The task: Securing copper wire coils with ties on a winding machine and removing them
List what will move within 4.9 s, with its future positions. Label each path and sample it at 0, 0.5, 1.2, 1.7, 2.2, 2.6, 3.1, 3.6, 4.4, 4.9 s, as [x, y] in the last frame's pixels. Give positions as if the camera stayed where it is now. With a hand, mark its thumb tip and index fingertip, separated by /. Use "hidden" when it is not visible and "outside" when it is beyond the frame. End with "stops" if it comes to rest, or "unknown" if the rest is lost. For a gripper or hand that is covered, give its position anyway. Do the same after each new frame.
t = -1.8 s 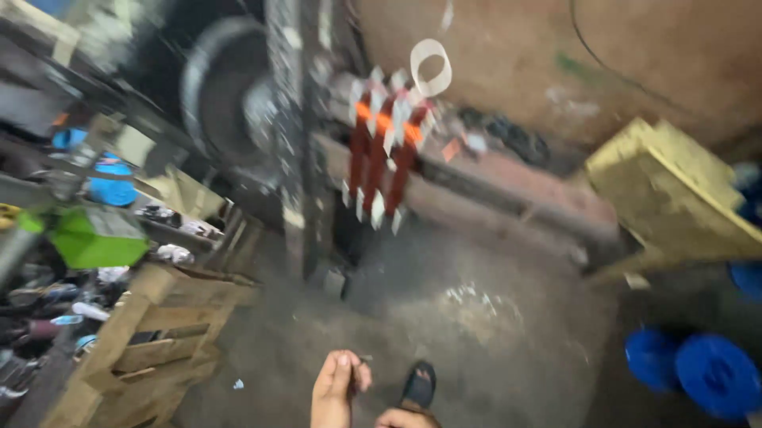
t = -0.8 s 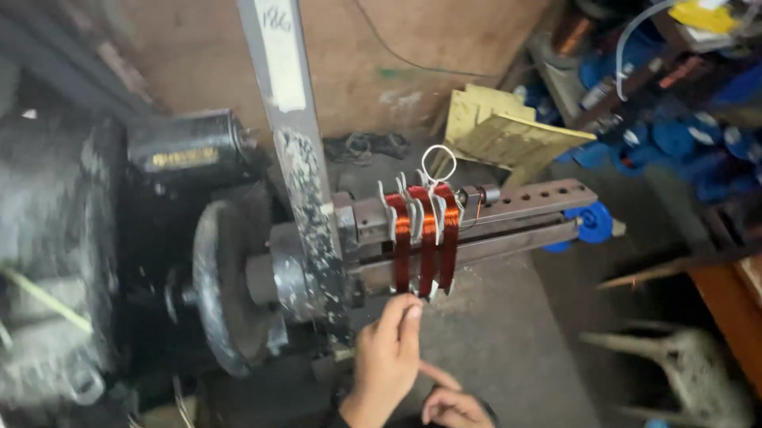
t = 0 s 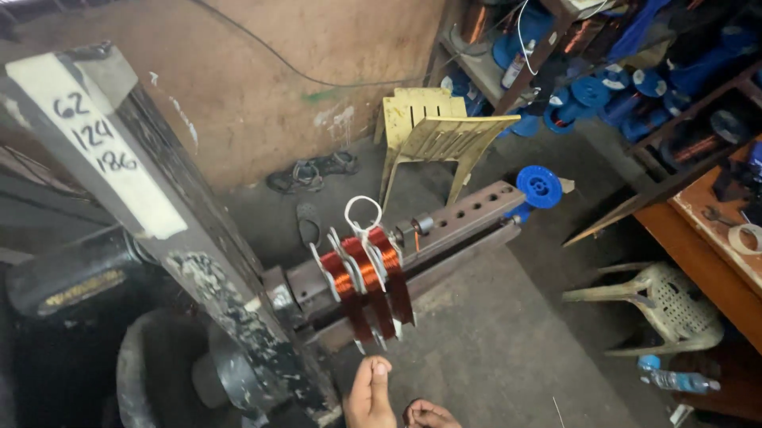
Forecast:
thin curved copper wire piece: hidden hidden [418, 306] [408, 297] [408, 295] [405, 307] [402, 305] [416, 306] outside outside
short dark wire tie: hidden [382, 369] hidden hidden hidden [410, 370] [401, 391] [400, 371] hidden hidden
left hand: [378, 367]/[392, 374] [386, 370]/[389, 360] [391, 327]/[377, 305] [383, 329]/[379, 306] [384, 328]/[382, 311] [377, 336]/[376, 320] [391, 331]/[391, 325] [388, 372]/[373, 347] unknown
right hand: [413, 411]/[410, 419] [472, 359]/[455, 345] [451, 316]/[442, 312] [439, 292]/[428, 297] [429, 297]/[423, 303] [421, 317]/[419, 312] [423, 317]/[418, 312] [421, 325]/[424, 326] outside outside

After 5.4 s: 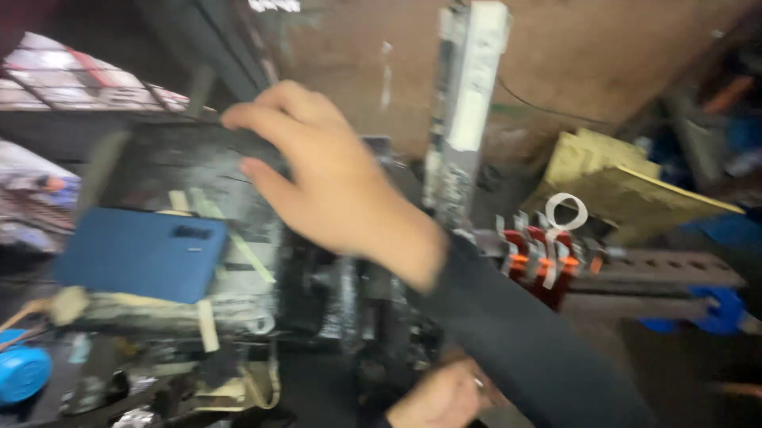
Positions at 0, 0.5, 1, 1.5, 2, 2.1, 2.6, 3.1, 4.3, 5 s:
short dark wire tie: hidden [506, 362] [502, 373] [511, 354] [532, 368] [537, 371] [559, 386] [525, 328] [513, 307] [512, 318]
left hand: [465, 418]/[483, 406] [499, 347]/[521, 356] [498, 364]/[503, 362] [506, 351]/[506, 350] [498, 330]/[491, 302] [498, 330]/[482, 299] [509, 312]/[488, 294] [499, 310]/[501, 294] [490, 297]/[480, 302] [504, 308]/[493, 306]
right hand: [248, 162]/[227, 122] [508, 379]/[502, 368] [510, 385]/[492, 374] [514, 382]/[503, 376] [561, 422]/[552, 421] [565, 424]/[559, 422] [572, 404]/[561, 397] [531, 346]/[531, 354] [529, 315]/[532, 325] [521, 320]/[523, 327]

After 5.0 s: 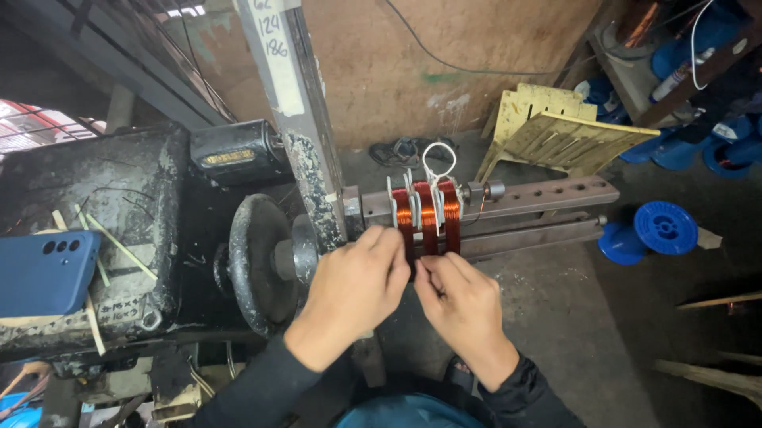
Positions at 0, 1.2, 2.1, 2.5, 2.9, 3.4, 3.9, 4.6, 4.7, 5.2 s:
left hand: [402, 256]/[395, 257] [401, 255]/[392, 256] [408, 251]/[409, 251] [413, 243]/[410, 249] [409, 250]/[414, 247] [405, 249]/[400, 244] [397, 242]/[401, 245] [401, 240]/[403, 248] [399, 242]/[401, 248] [398, 239]/[402, 241]
right hand: [422, 264]/[424, 271] [409, 261]/[416, 271] [409, 262]/[412, 275] [401, 265]/[399, 269] [410, 266]/[414, 262] [412, 254]/[416, 253] [384, 284]/[384, 284] [420, 264]/[417, 257] [419, 256]/[421, 264] [422, 257]/[421, 250]

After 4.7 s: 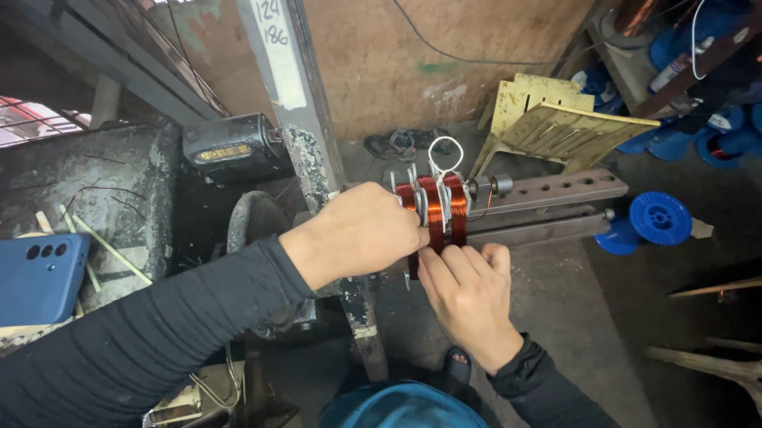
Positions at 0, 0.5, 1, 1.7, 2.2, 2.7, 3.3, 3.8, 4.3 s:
right hand: [424, 251]/[426, 259] [427, 252]/[426, 245] [418, 255]/[415, 250] [414, 256]/[411, 258] [411, 260]/[423, 254] [419, 248]/[419, 252] stops

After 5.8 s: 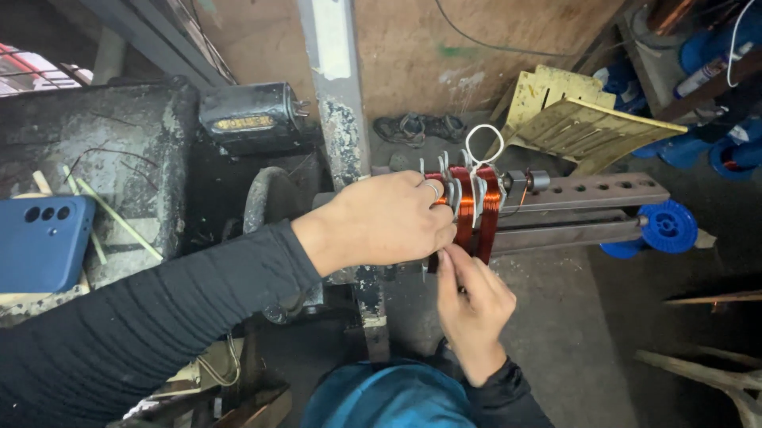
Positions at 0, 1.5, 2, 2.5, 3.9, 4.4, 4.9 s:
left hand: [438, 229]/[433, 231] [430, 226]/[423, 229] [424, 247]/[422, 235] [429, 231]/[422, 242] [421, 247]/[417, 247] [424, 248]/[418, 251] [425, 247]/[418, 254]
right hand: [445, 255]/[445, 251] [438, 247]/[438, 234] [436, 254]/[440, 236] [440, 252]/[436, 239] [418, 325]/[442, 256] [426, 325]/[442, 259] [441, 310]/[458, 255]

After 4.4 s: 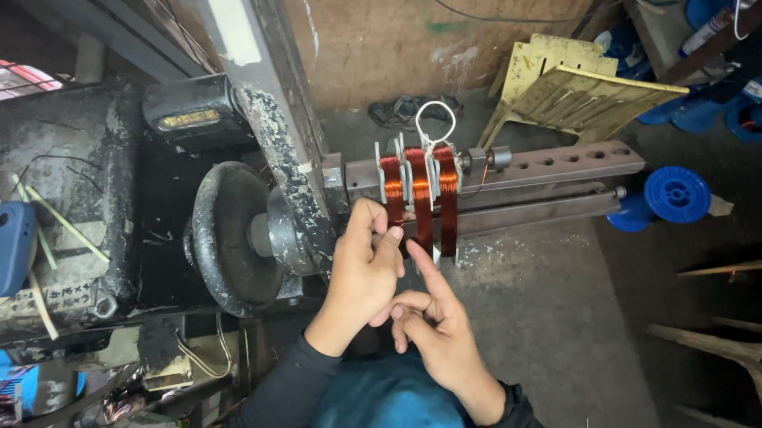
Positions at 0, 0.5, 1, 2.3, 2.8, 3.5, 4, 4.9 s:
left hand: [392, 231]/[385, 235] [393, 230]/[383, 238] [396, 231]/[385, 237] [395, 220]/[378, 231] [393, 219]/[379, 229] [390, 221]/[379, 231] [388, 220]/[384, 233] [316, 287]/[322, 279]
right hand: [396, 309]/[412, 242] [409, 294]/[425, 237] [419, 275]/[423, 234] [389, 313]/[418, 228] [394, 288]/[410, 225] [406, 276]/[413, 226] [409, 273]/[400, 241] [408, 253]/[401, 235]

